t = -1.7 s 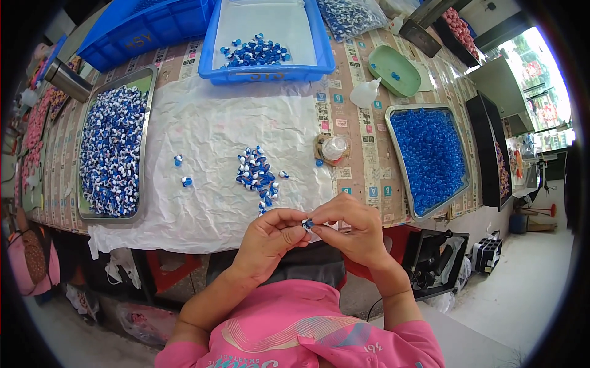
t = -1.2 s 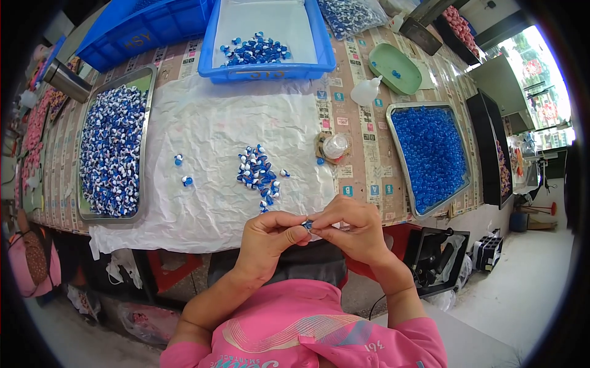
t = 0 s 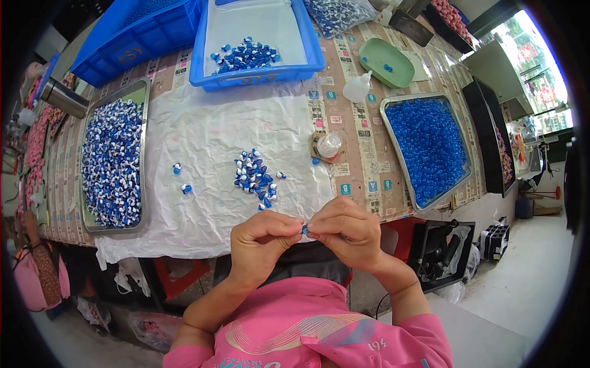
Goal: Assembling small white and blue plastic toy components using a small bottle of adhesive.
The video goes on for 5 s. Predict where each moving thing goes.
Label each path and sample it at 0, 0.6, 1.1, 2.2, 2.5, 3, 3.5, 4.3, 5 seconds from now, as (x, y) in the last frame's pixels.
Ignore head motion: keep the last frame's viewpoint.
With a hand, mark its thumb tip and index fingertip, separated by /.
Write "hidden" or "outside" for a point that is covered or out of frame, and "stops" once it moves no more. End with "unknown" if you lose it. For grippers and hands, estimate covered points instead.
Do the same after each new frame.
blue and white toy piece: (304, 229) (300, 228) (290, 223) (296, 227) (282, 221) (202, 195) (202, 190) stops
left hand: (297, 236)/(298, 228) (297, 233)/(298, 223) (283, 230)/(283, 218) (293, 235)/(291, 215) (280, 227)/(279, 211) (209, 201)/(210, 187) (220, 216)/(223, 203) (271, 224)/(272, 218) (294, 228)/(296, 218)
right hand: (312, 234)/(313, 228) (311, 237)/(312, 227) (307, 235)/(307, 222) (303, 233)/(306, 222) (323, 229)/(327, 222) (433, 154)/(434, 145) (420, 141)/(420, 134) (327, 221)/(328, 208) (327, 221)/(325, 206)

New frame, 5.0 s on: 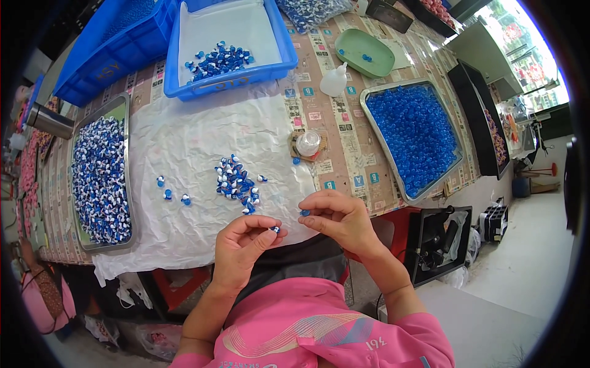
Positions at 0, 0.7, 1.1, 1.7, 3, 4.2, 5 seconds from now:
blue and white toy piece: (275, 229) (275, 225) hidden hidden (260, 228) (265, 229) (268, 233)
translucent blue cap: (304, 213) (301, 215) (297, 219) (301, 210) (293, 159) (267, 229) (270, 233)
right hand: (306, 223)/(303, 207) (304, 225)/(300, 210) (300, 228)/(296, 213) (306, 218)/(302, 205) (304, 161)/(295, 153) (277, 232)/(271, 226) (280, 237)/(276, 228)

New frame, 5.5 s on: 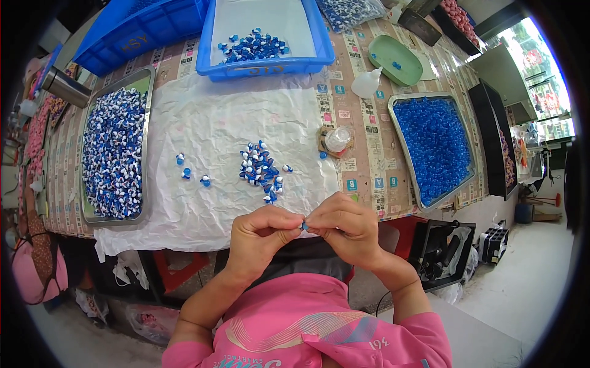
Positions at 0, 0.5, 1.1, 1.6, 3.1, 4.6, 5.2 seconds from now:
blue and white toy piece: (302, 225) (298, 224) (295, 223) (288, 222) hidden (191, 165) (191, 165)
left hand: (296, 232)/(298, 223) (296, 229)/(298, 215) (292, 231)/(290, 215) (289, 231)/(288, 214) (214, 182)/(213, 169) (318, 222)/(317, 218) (320, 221)/(320, 215)
right hand: (314, 228)/(312, 225) (309, 230)/(312, 220) (304, 231)/(309, 215) (314, 228)/(319, 219) (363, 205)/(368, 198) (431, 163)/(433, 155) (407, 202)/(409, 188)

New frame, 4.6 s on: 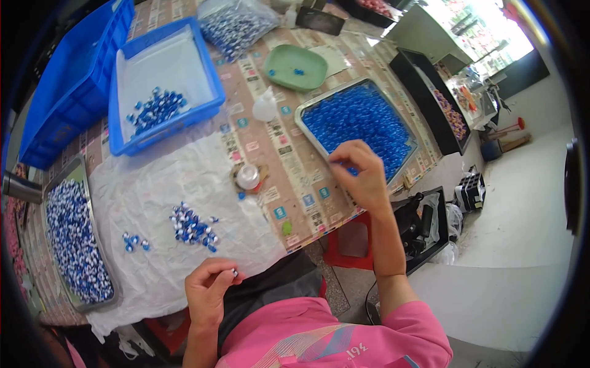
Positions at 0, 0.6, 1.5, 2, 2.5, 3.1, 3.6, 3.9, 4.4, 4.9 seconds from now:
blue and white toy piece: (234, 272) (236, 276) (229, 274) (219, 269) (218, 268) (217, 270) (214, 271) (212, 272) stops
translucent blue cap: hidden (296, 220) (286, 220) (270, 212) (260, 221) (253, 227) (248, 224) (239, 198) (215, 188) (213, 268)
left hand: (228, 273)/(229, 270) (227, 273)/(229, 267) (229, 277)/(225, 263) (219, 274)/(216, 262) (219, 275)/(215, 263) (217, 275)/(214, 263) (213, 277)/(211, 264) (210, 279)/(209, 263) (206, 281)/(205, 263) (205, 277)/(207, 260)
right hand: (331, 168)/(329, 160) (304, 228)/(299, 215) (292, 222)/(287, 210) (273, 221)/(272, 201) (263, 231)/(257, 216) (257, 237)/(250, 222) (255, 230)/(248, 220) (245, 204)/(240, 193) (224, 189)/(215, 182) (224, 269)/(213, 261)

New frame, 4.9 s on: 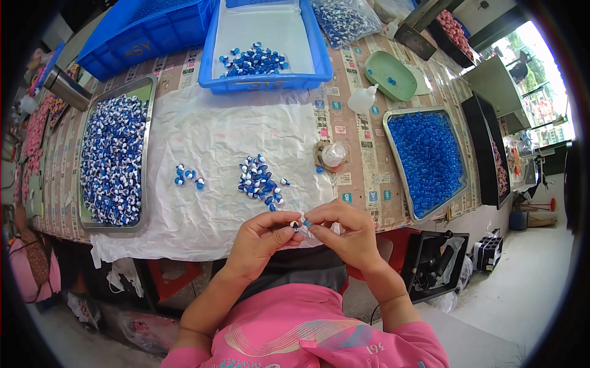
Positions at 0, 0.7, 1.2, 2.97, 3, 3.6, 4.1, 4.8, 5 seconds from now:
blue and white toy piece: (295, 224) (297, 228) (298, 230) (303, 235) (304, 235) (304, 236) (300, 233) (296, 242) (298, 244)
translucent blue cap: (307, 223) (301, 229) (300, 230) (304, 235) (304, 235) (305, 236) (303, 235) (297, 242) (299, 245)
left hand: (290, 230)/(296, 215) (292, 231)/(298, 218) (290, 231)/(294, 222) (296, 232)/(300, 228) (296, 232)/(300, 228) (296, 234)/(300, 228) (295, 233)/(298, 227) (287, 239)/(291, 234) (290, 241)/(294, 236)
right hand: (316, 227)/(312, 216) (310, 233)/(307, 224) (308, 235)/(306, 229) (312, 239)/(312, 233) (312, 239)/(312, 233) (313, 239)/(310, 231) (312, 238)/(308, 229) (305, 244)/(304, 238) (307, 245)/(306, 240)

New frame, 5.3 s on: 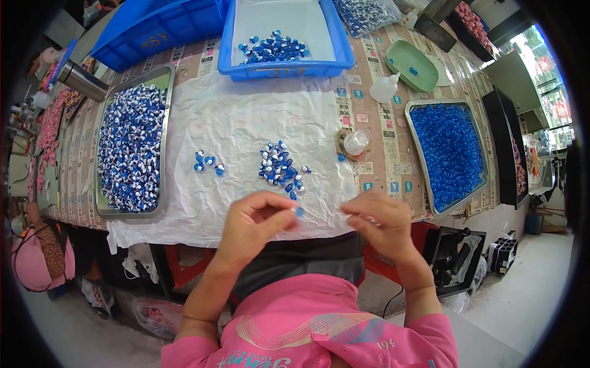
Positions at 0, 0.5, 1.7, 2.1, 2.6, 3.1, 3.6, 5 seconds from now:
blue and white toy piece: (298, 212) hidden (214, 178) stops
blue and white toy piece: hidden hidden (332, 228) (331, 222) (320, 219) (312, 216) (311, 215) (320, 218)
translucent blue cap: hidden hidden hidden (422, 164) (382, 161) (369, 136) (363, 144) (324, 217)
left hand: (286, 213)/(287, 204) (242, 181)/(243, 169) (329, 229)/(332, 219) (327, 225)/(331, 214) (312, 222)/(320, 210) (304, 220)/(312, 206) (303, 220)/(312, 206) (314, 227)/(316, 210)
right hand: (354, 215)/(351, 206) (445, 162)/(449, 151) (444, 146)/(445, 136) (424, 171)/(427, 160) (387, 170)/(387, 159) (375, 142)/(373, 130) (373, 150)/(371, 139) (332, 223)/(332, 214)

